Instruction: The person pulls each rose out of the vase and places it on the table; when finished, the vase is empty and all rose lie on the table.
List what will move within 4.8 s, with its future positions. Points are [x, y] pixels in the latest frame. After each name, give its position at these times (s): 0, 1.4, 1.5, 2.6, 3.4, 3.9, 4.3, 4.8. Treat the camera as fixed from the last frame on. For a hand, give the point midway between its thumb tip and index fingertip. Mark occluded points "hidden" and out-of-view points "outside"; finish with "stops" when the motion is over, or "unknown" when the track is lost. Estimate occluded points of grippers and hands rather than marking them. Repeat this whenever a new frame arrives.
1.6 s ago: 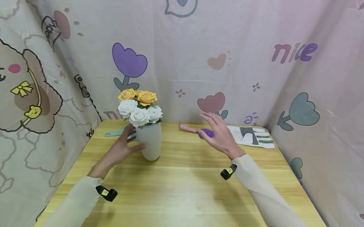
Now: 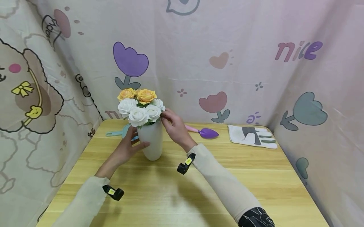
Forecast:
white rose: [159, 106] [168, 92] [168, 92] [231, 69] [288, 136] [279, 167] [275, 172] [277, 169]
right hand: [153, 116] [159, 97] [158, 99] [223, 74] [281, 137] [271, 166] [267, 169] [274, 143]

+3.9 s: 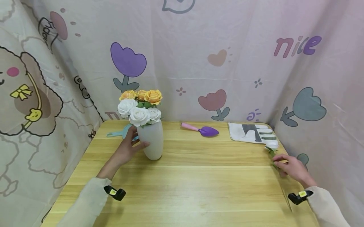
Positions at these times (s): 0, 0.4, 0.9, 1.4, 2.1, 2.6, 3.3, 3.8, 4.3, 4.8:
yellow rose: [154, 97] [154, 97] [154, 97] [154, 97] [154, 97] [158, 94] [206, 72] [238, 101] [250, 142] [251, 164]
right hand: [272, 163] [267, 165] [274, 139] [221, 112] [156, 117] [153, 106] [196, 72] [231, 102] [244, 139] [245, 160]

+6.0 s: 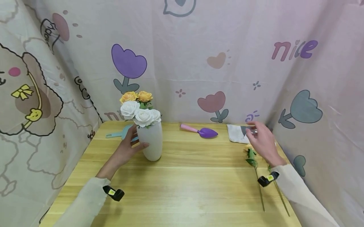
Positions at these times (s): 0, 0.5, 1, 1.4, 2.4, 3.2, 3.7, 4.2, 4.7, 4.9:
white rose: [156, 116] [156, 116] [151, 112] [149, 98] [168, 94] [213, 79] [222, 94] [235, 106] [242, 102] [251, 100]
right hand: [243, 126] [185, 113] [149, 127] [147, 114] [160, 92] [204, 73] [217, 86] [233, 100] [242, 96] [251, 93]

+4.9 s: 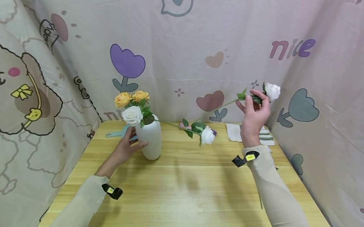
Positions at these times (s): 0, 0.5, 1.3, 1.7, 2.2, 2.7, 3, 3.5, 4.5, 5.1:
white rose: [246, 98] [261, 106] [234, 161] [232, 163] [227, 160] stops
white rose: [192, 131] [192, 131] [192, 131] [192, 131] [192, 131] [192, 131] [192, 131] [183, 132] [200, 100] [214, 100]
right hand: [248, 92] [259, 100] [228, 154] [226, 158] [232, 149] [215, 133] [197, 130] [173, 130] [187, 101] [209, 103]

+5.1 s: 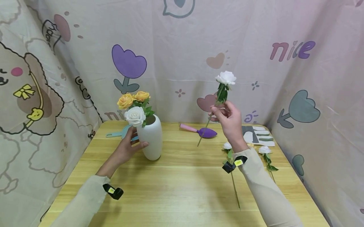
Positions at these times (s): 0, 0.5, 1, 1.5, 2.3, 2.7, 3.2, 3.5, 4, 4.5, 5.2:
white rose: [218, 101] [218, 121] [214, 146] [211, 162] [211, 164] [208, 150] stops
white rose: [135, 116] [135, 116] [135, 116] [135, 116] [135, 116] [135, 116] [135, 116] [135, 116] [135, 116] [137, 113] [168, 87]
right hand: [210, 104] [218, 118] [209, 148] [205, 162] [206, 164] [208, 152] [185, 123] [159, 128] [137, 132] [136, 126] [160, 90]

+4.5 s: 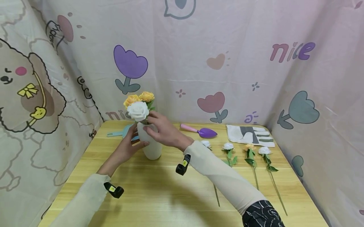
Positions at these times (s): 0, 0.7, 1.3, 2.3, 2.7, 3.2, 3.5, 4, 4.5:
white rose: [138, 112] [168, 87] [197, 94] [190, 160] [189, 164] stops
white vase: [151, 141] [151, 141] [151, 141] [151, 141] [151, 141] [151, 141] [151, 141] [154, 139] [165, 143]
yellow rose: [131, 100] [131, 100] [131, 100] [131, 100] [131, 100] [131, 100] [131, 100] [140, 118] [153, 121]
right hand: [137, 125] [161, 90] [191, 97] [184, 158] [183, 162] [182, 151] [170, 131] [155, 129] [164, 131]

